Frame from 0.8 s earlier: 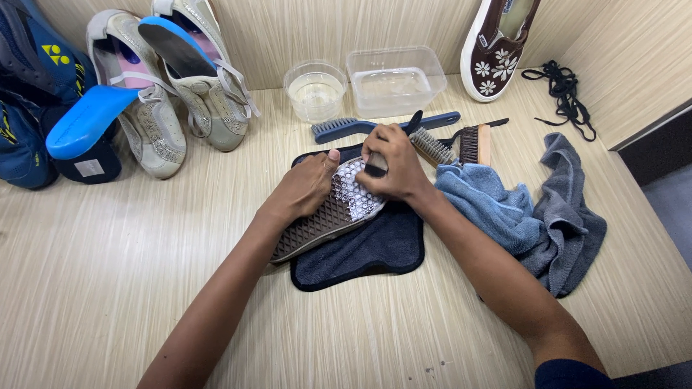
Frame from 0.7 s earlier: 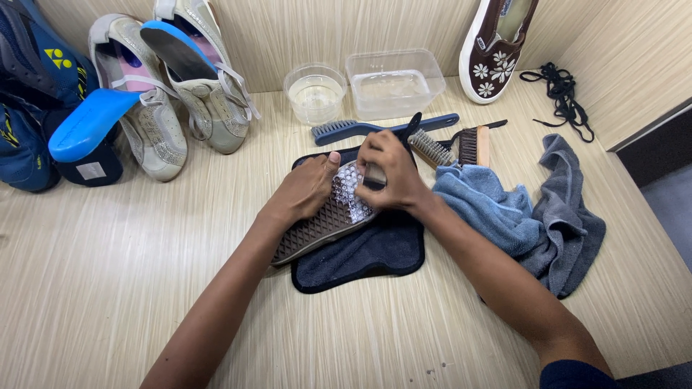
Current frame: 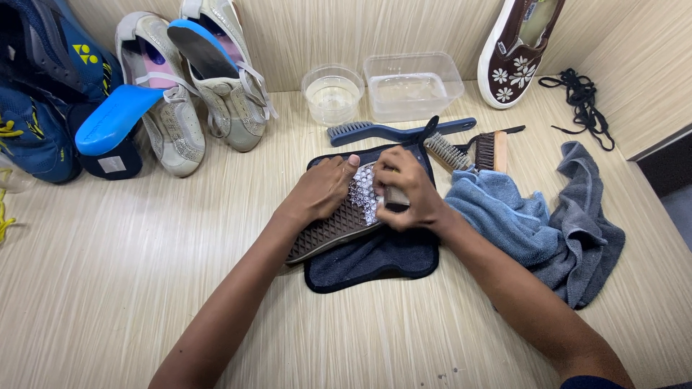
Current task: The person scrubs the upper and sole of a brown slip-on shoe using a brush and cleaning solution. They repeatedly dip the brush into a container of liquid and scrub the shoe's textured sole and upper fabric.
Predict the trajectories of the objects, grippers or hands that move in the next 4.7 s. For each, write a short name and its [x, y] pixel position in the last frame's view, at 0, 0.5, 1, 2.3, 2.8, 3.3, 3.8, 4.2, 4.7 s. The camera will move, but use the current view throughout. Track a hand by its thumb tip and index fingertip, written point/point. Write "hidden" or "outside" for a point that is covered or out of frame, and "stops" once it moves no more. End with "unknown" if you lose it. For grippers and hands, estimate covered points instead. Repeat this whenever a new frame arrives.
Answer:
small wooden scrub brush: [396, 194] [393, 191] [408, 167] [400, 203] [406, 195] [409, 179] [410, 170] [399, 197] [413, 178]
right hand: [377, 201]/[384, 188] [381, 202]/[388, 189] [388, 185]/[397, 175] [381, 206]/[392, 193] [384, 210]/[395, 196] [386, 196]/[397, 183] [392, 185]/[403, 173] [382, 205]/[391, 193] [388, 196]/[399, 182]

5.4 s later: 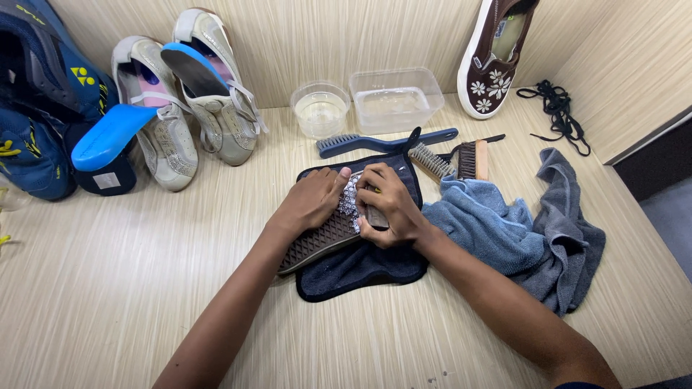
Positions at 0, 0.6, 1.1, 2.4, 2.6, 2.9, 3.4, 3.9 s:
small wooden scrub brush: [376, 213] [386, 201] [381, 208] [396, 178] [386, 201] [383, 214] [384, 203] [397, 176]
right hand: [358, 209]/[370, 202] [368, 200]/[374, 198] [367, 213]/[373, 208] [374, 198]/[372, 178] [370, 213]/[359, 184] [368, 214]/[375, 201] [369, 210]/[375, 202] [380, 189]/[386, 178]

